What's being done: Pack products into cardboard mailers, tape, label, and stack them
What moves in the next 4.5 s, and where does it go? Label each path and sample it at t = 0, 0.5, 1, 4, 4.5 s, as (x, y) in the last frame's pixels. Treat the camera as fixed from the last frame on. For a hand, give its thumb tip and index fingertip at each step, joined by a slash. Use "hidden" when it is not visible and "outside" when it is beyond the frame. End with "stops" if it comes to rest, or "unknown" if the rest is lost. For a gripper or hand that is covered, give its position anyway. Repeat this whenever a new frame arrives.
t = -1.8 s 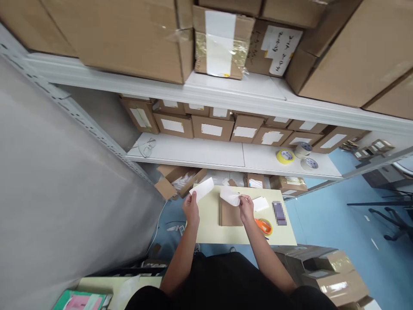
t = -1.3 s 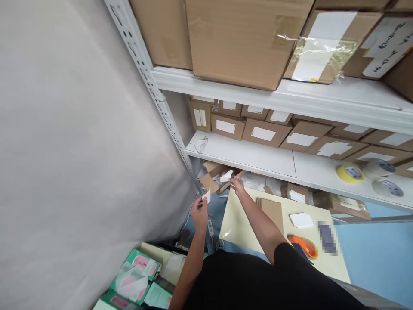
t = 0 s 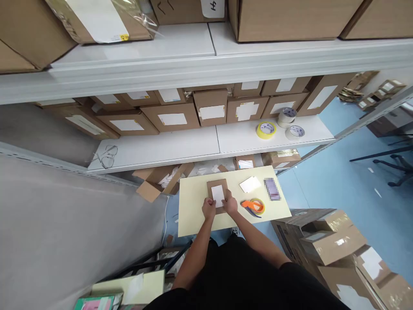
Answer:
small brown cardboard mailer: (218, 195) (218, 195) (218, 195) (372, 280) (384, 289)
left hand: (214, 201)/(212, 203) (216, 202)/(214, 202) (222, 202)/(220, 192) (407, 287)/(389, 262) (350, 238)/(341, 224)
right hand: (224, 201)/(227, 191) (220, 199)/(225, 190) (224, 204)/(228, 200) (411, 303)/outside (356, 252)/(363, 243)

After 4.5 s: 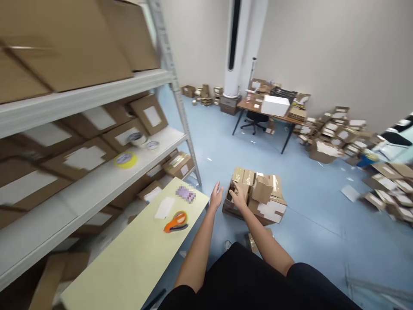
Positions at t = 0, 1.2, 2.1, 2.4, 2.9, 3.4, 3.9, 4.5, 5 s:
orange and blue tape dispenser: (176, 223) (175, 225) (151, 238) (138, 245) (102, 289) (87, 306) (95, 300) (109, 262) (121, 231)
left hand: (223, 186)/(220, 181) (146, 258)/(145, 253) (127, 270)/(133, 266) (84, 276)/(94, 262) outside/(67, 305) outside outside (26, 299)/(49, 285) (31, 243)/(47, 235)
right hand: (230, 190)/(232, 181) (176, 233)/(174, 231) unknown

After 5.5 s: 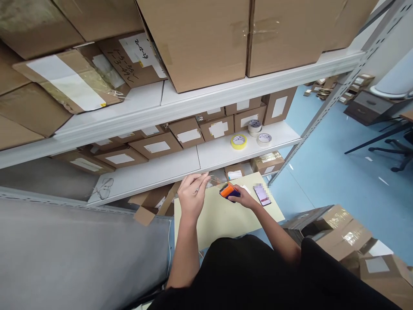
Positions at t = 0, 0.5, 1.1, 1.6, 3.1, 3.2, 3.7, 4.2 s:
orange and blue tape dispenser: (228, 190) (230, 177) (219, 152) (215, 156) hidden hidden hidden hidden
left hand: (208, 179)/(210, 174) (225, 194)/(220, 180) (204, 206)/(190, 193) (193, 216)/(185, 202) outside outside outside outside
right hand: (228, 198)/(228, 191) (230, 182)/(231, 180) (220, 157)/(222, 148) (216, 159)/(213, 150) outside outside outside outside

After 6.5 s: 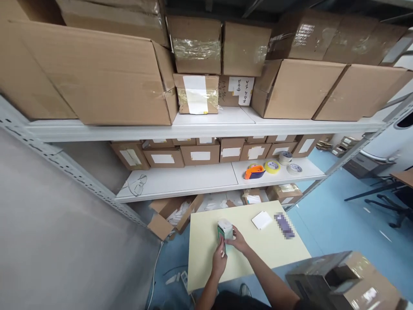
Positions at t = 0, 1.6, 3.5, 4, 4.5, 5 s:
green and white product box: (225, 232) (222, 239) hidden hidden (233, 247) (233, 247)
pale cream tumbler: hidden hidden (234, 223) (234, 222) (253, 229) (268, 231)
left hand: (227, 256)/(227, 239) (221, 240)/(220, 230) unknown
right hand: (225, 240)/(227, 226) (227, 244)/(226, 237) (238, 218)/(245, 212) (233, 222)/(241, 216) (262, 249)/(261, 215) (276, 260)/(277, 223)

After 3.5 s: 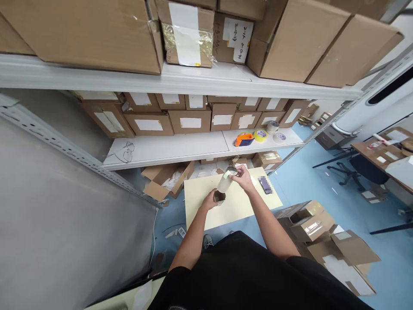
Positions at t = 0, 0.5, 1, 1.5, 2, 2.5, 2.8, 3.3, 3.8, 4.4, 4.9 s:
green and white product box: hidden hidden (224, 201) (224, 201) (224, 201) (224, 201) (224, 201) (222, 197) (219, 193) stops
pale cream tumbler: (226, 180) (226, 179) (243, 183) (255, 184) (257, 183) (253, 184) (242, 186) (228, 182) (216, 187) (218, 191) (218, 195)
right hand: (230, 175)/(236, 171) (226, 178)/(232, 174) (250, 195)/(250, 172) (260, 202)/(262, 178) (262, 200)/(268, 178) (256, 200)/(259, 176) (249, 200)/(250, 174) (228, 196)/(234, 174) (224, 196)/(224, 192) (226, 196)/(225, 200) (226, 196)/(224, 197)

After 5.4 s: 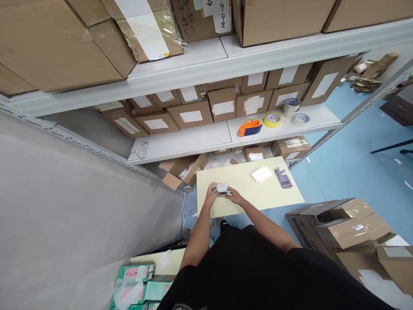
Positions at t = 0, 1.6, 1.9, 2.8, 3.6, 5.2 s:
orange and blue tape dispenser: (250, 128) (250, 128) (250, 128) (235, 135) (265, 192) hidden
green and white product box: (221, 189) (205, 175) stops
left hand: (221, 192)/(218, 184) (199, 173)/(196, 170) (193, 170)/(192, 167) (194, 168)/(195, 166) (225, 207)/(226, 203) outside
right hand: (225, 196)/(223, 189) (200, 175)/(202, 170) (215, 168)/(216, 160) (237, 141)/(238, 138) (268, 196)/(269, 194) outside

